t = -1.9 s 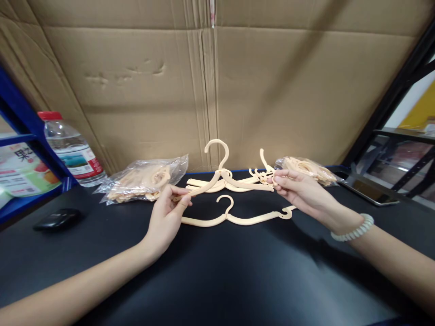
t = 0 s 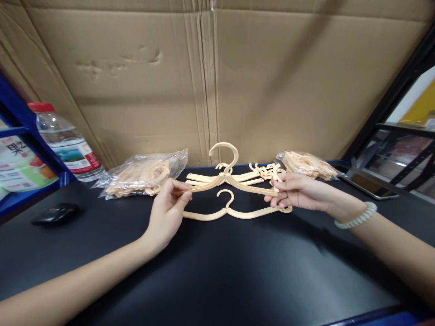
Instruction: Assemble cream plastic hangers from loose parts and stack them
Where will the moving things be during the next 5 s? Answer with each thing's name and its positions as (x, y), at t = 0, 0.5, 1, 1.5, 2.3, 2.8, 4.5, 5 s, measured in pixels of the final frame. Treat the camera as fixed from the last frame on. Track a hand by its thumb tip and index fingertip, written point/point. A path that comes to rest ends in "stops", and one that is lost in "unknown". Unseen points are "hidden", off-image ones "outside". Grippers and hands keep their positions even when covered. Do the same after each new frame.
cream plastic hanger: (224, 179) (226, 179) (223, 171) (221, 181) (230, 218) (228, 214) stops
cream hanger end piece: (275, 177) (276, 174) (278, 170) (288, 174) (294, 216) (288, 208) stops
left hand: (193, 192)/(188, 192) (192, 192)/(186, 192) (198, 195)/(198, 189) (185, 198)/(186, 202) (175, 233)/(192, 236) (178, 229)/(192, 233) outside/(282, 292) (208, 202)/(212, 196)
right hand: (272, 187)/(278, 188) (268, 188)/(276, 187) (268, 182)/(274, 181) (281, 167)/(281, 171) (293, 214)/(294, 212) (286, 204)/(291, 205) unknown

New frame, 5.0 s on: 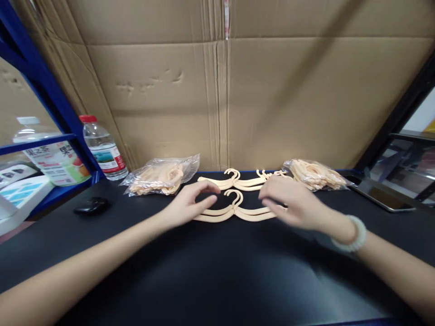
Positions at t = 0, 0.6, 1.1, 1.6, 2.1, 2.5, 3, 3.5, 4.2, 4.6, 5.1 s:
cream plastic hanger: (232, 185) (232, 186) (229, 170) (233, 172) (228, 177) (230, 182) (232, 185) (231, 172) (239, 211) (238, 219) (238, 209)
cream hanger end piece: hidden hidden (284, 177) (283, 171) (288, 166) (282, 171) (278, 175) (286, 168) (299, 191) (297, 213) (293, 208)
left hand: (219, 200)/(221, 196) (202, 190)/(207, 190) (202, 183)/(206, 181) (203, 191)/(213, 186) (199, 192)/(208, 190) (199, 193)/(209, 191) (200, 193)/(209, 192) (199, 195)/(211, 188) (181, 233)/(204, 224) (179, 245)/(200, 240) (186, 220)/(202, 221)
right hand: (270, 203)/(265, 207) (284, 182)/(282, 184) (282, 177)/(280, 182) (290, 161)/(288, 165) (278, 176)/(280, 171) (275, 181)/(278, 184) (270, 185)/(278, 187) (274, 176)/(276, 176) (300, 185)/(297, 188) (298, 209)/(299, 207) (291, 205)/(295, 205)

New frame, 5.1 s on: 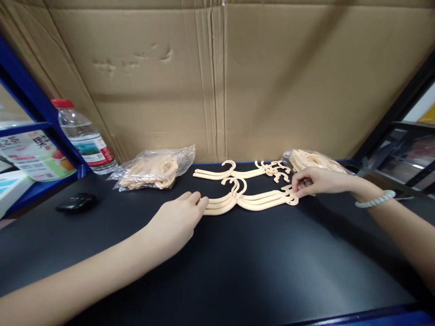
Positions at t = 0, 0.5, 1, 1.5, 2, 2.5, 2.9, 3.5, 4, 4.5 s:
cream plastic hanger: (230, 174) (230, 174) (230, 174) (231, 174) (231, 176) (230, 176) (221, 166) (222, 167) (225, 158) (228, 169)
cream hanger end piece: hidden hidden hidden hidden hidden (278, 168) (285, 159) (282, 151) (303, 151) (295, 166)
left hand: (182, 216)/(199, 216) (198, 213)/(201, 213) (202, 182)/(210, 177) (201, 185)/(208, 181) (201, 184)/(208, 182) (203, 183)/(208, 182) (201, 178)/(205, 179) (201, 175)/(200, 172) (207, 185)/(202, 182) (206, 193)/(199, 193)
right hand: (294, 197)/(297, 196) (294, 195)/(297, 194) (291, 170)/(291, 173) (292, 176)/(274, 178) (291, 175)/(271, 173) (288, 177)/(268, 176) (292, 155)/(286, 152) (288, 160)/(292, 152) (288, 162)/(292, 161) (284, 172)/(282, 174)

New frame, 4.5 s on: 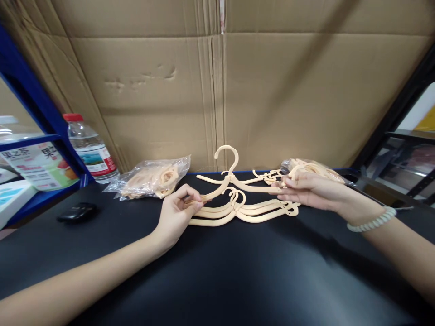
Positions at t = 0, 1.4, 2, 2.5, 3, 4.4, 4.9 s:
cream plastic hanger: (228, 179) (231, 176) (232, 191) (237, 221) (237, 215) stops
cream hanger end piece: (292, 177) (290, 175) (300, 174) (299, 213) (293, 209) (294, 212) (294, 212)
left hand: (206, 203)/(199, 204) (207, 202)/(207, 202) (203, 211)/(205, 212) (193, 231)/(203, 239) (193, 222)/(203, 230) (224, 245)/(228, 249) (221, 230)/(226, 233)
right hand: (282, 183)/(280, 184) (278, 190)/(287, 188) (298, 170)/(295, 171) (300, 211)/(301, 208) (297, 208)/(297, 207) (287, 182)/(284, 185) (284, 181)/(276, 180)

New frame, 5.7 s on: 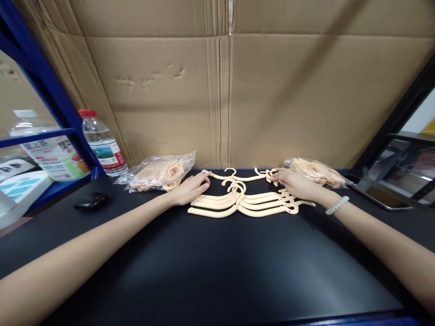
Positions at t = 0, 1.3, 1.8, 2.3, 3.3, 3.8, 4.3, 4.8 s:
cream plastic hanger: (232, 177) (237, 161) (226, 179) (224, 184) (228, 186) (228, 187) (227, 187) (223, 178)
cream hanger end piece: (277, 174) (303, 154) (295, 159) (292, 162) (287, 173) (285, 173) (285, 170) (289, 169)
left hand: (209, 183)/(210, 185) (223, 164)/(224, 166) (219, 191)/(219, 183) (218, 196)/(220, 191) (218, 196)/(221, 193) (217, 196)/(221, 193) (218, 196)/(221, 192) (217, 195)/(217, 186)
right hand: (281, 181)/(267, 180) (303, 156)/(293, 152) (297, 161)/(298, 159) (282, 177)/(283, 175) (278, 185)/(285, 186) (278, 187)/(286, 187) (272, 189)/(281, 186) (276, 181)/(274, 177)

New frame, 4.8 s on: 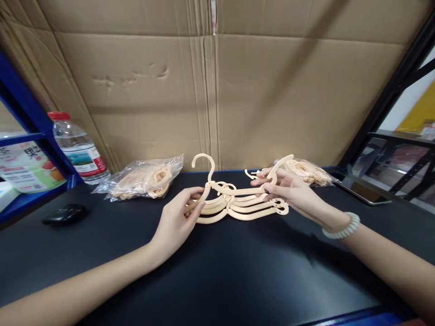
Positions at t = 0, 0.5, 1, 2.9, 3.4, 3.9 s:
cream plastic hanger: (209, 184) (224, 196) (229, 217) (231, 213) stops
cream hanger end piece: (274, 174) (284, 192) (284, 207) (289, 203) stops
black computer mouse: (65, 215) (65, 215) (65, 215) hidden (76, 184) (91, 203)
left hand: (203, 202)/(204, 193) (207, 211)/(210, 210) (208, 226)/(219, 214) unknown
right hand: (263, 186)/(262, 180) (287, 188)/(286, 186) (278, 197)/(275, 196) (245, 215)/(240, 197) (247, 214)/(239, 200) (162, 253)/(155, 236)

